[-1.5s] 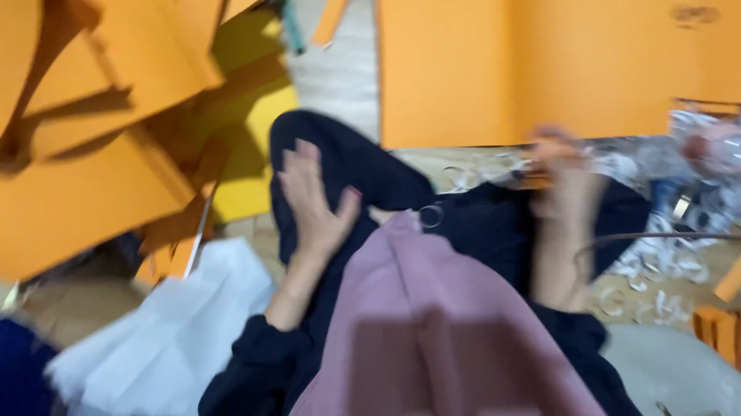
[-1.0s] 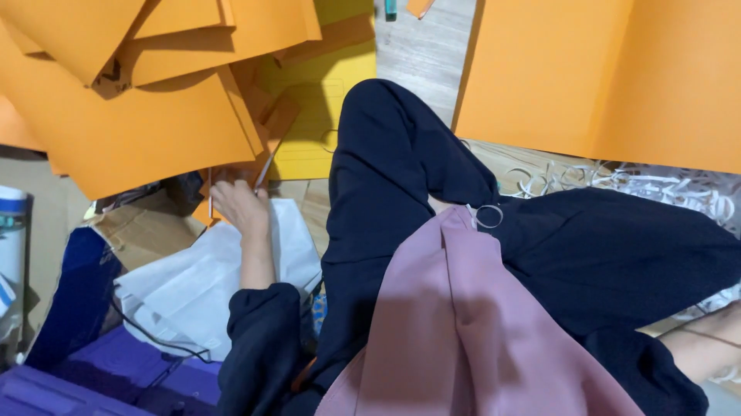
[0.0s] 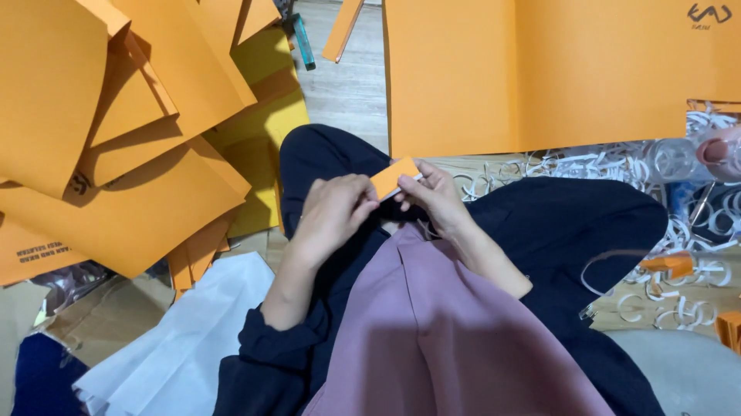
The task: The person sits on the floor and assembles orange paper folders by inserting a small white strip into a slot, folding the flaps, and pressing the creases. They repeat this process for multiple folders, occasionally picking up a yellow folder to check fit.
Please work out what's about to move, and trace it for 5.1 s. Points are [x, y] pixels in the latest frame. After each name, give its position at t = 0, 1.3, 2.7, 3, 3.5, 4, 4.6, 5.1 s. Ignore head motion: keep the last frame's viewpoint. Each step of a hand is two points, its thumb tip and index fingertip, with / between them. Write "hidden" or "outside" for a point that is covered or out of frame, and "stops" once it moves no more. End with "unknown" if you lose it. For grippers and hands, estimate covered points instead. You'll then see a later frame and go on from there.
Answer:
orange printed paper folder: [544, 72] [544, 72] [544, 72] [544, 72] [544, 72] [544, 72] [563, 54] [558, 28]
folded orange paper strip: [391, 179] [400, 127] [387, 124] [388, 123] [322, 67] [411, 71] [512, 61] [471, 102]
white tape backing strip: [402, 187] [424, 140] [422, 137] [422, 137] [598, 85] [389, 228] stops
left hand: [375, 203]/[371, 200] [372, 143]/[371, 145] [369, 143]/[368, 145] [368, 144]/[368, 145] [287, 120]/[282, 122] [389, 123]/[385, 120] [389, 124]/[391, 116] [398, 123]/[401, 113]
right hand: [407, 172]/[403, 166] [378, 148]/[379, 147] [377, 149]/[378, 149] [374, 148]/[377, 149] [609, 92]/[609, 91] [415, 166]/[420, 142] [537, 106]/[543, 110] [502, 114]/[508, 117]

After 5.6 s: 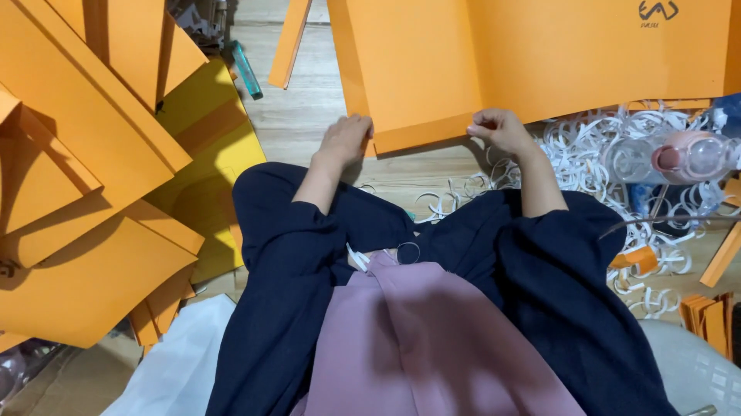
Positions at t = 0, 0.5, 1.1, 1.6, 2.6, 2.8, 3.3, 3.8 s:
left hand: [363, 154]/[368, 135] [382, 147]/[373, 149] [380, 150]/[371, 150] [377, 152]/[373, 150] [365, 138]/[369, 131] [408, 140]/[412, 136] [413, 159]/[413, 148] [392, 169]/[388, 160]
right hand: [464, 134]/[470, 131] [466, 132]/[471, 127] [464, 134]/[470, 130] [461, 133]/[470, 132] [460, 136]/[468, 137] [460, 135]/[469, 136] [447, 138]/[448, 127] [456, 148]/[457, 135]

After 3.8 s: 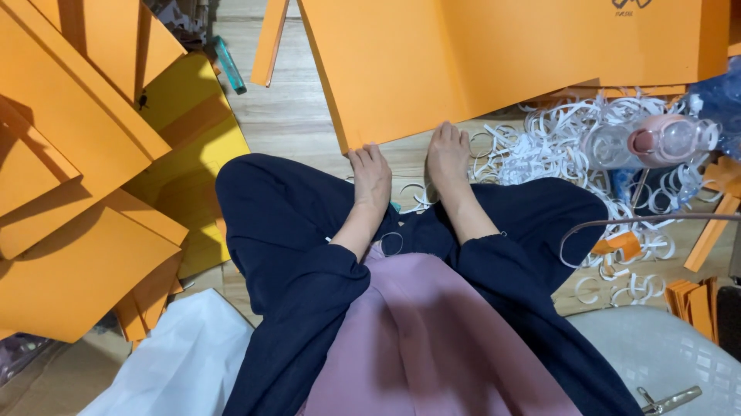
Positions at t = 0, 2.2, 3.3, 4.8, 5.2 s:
orange printed paper folder: [480, 49] hidden [309, 50] stops
folded orange paper strip: [270, 40] [387, 197] [354, 134] [406, 103] [429, 78]
left hand: [375, 162]/[372, 153] [358, 218]/[363, 200] [341, 175]/[311, 103] [364, 119]/[361, 114] [378, 102]/[373, 94]

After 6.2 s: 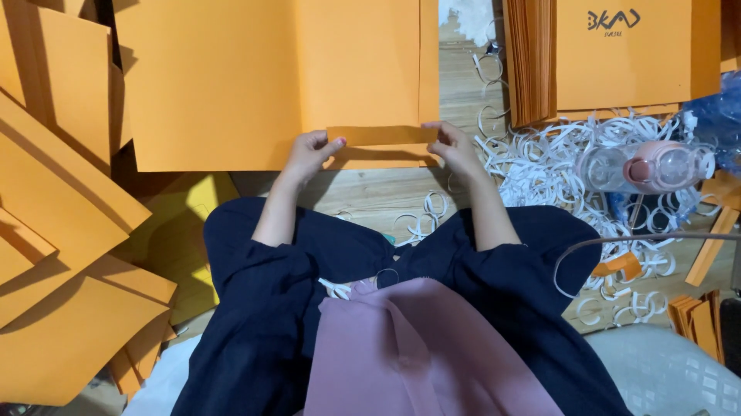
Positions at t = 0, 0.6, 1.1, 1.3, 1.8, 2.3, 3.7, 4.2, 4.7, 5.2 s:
orange printed paper folder: [289, 75] [289, 75] [289, 75] [289, 75] [289, 75] [289, 75] [297, 90] [297, 90] [296, 91] [290, 88]
folded orange paper strip: [380, 135] [375, 146] [375, 153] [375, 153] [374, 156] [373, 157] [375, 156] [375, 156] [378, 154] [385, 149]
left hand: [341, 140]/[330, 152] [337, 155]/[329, 162] [338, 165]/[327, 154] [337, 165]/[325, 164] [337, 165]/[324, 167] [336, 164]/[324, 166] [337, 163]/[325, 166] [337, 162]/[325, 165] [342, 163]/[330, 164] [348, 158]/[337, 136]
right hand: [430, 152]/[422, 128] [412, 146]/[418, 146] [414, 156]/[420, 152] [414, 158]/[419, 154] [415, 159]/[420, 157] [416, 158]/[421, 158] [416, 158]/[422, 157] [416, 156]/[423, 157] [417, 154]/[427, 155] [417, 150]/[424, 128]

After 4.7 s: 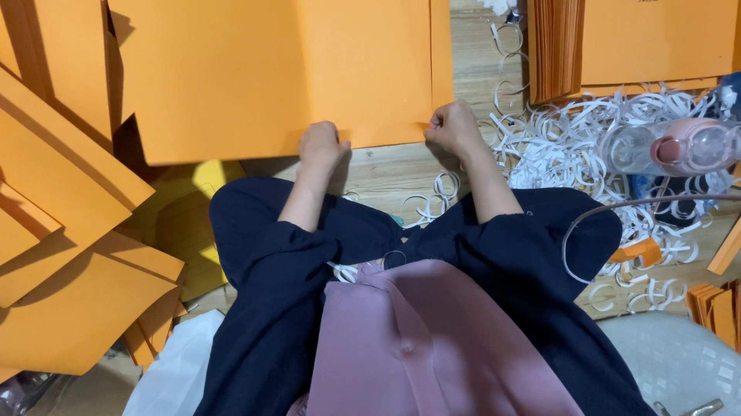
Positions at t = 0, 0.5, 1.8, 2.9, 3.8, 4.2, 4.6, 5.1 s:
orange printed paper folder: [299, 67] [292, 62] [300, 49] [301, 70] [297, 66] [302, 29] [359, 70] [359, 73]
folded orange paper strip: [386, 134] [392, 129] [392, 138] [387, 137] [378, 160] [367, 146] hidden hidden
small teal creasing tool: [397, 221] [397, 221] hidden [416, 140] [354, 201] stops
left hand: [348, 144]/[336, 145] [354, 138]/[343, 115] [353, 171]/[360, 163] [348, 140]/[348, 139] [296, 141]/[243, 166] [274, 117]/[263, 123] [374, 186]/[366, 141] [370, 159]/[329, 94]
right hand: [425, 135]/[436, 136] [425, 130]/[433, 106] [391, 217]/[376, 198] [413, 152]/[425, 147] [458, 126]/[462, 100] [434, 146]/[431, 117] [437, 153]/[427, 122] [455, 135]/[450, 119]

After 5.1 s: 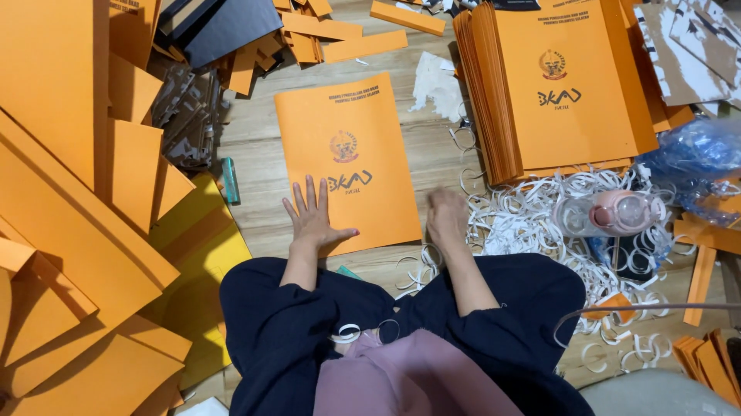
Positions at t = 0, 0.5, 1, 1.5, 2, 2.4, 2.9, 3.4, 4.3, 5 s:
orange printed paper folder: [347, 164] [346, 164] [346, 164] [346, 164] [346, 164] [346, 164] [371, 170] outside [44, 114] [44, 114]
left hand: [360, 232]/[323, 181] [362, 228]/[330, 178] [372, 157]/[360, 125] [360, 116]/[341, 87] [312, 136]/[284, 110] [341, 234]/[303, 219] [322, 223]/[315, 218] outside [124, 208]/[26, 179] [116, 208]/[40, 182]
right hand: [431, 208]/[425, 195] [380, 198]/[389, 169] [381, 197]/[389, 166] [381, 192]/[388, 161] [380, 195]/[388, 163] [378, 198]/[390, 166] [395, 228]/[409, 191] [403, 222]/[411, 196] [477, 151]/[495, 126] [508, 135]/[525, 128]

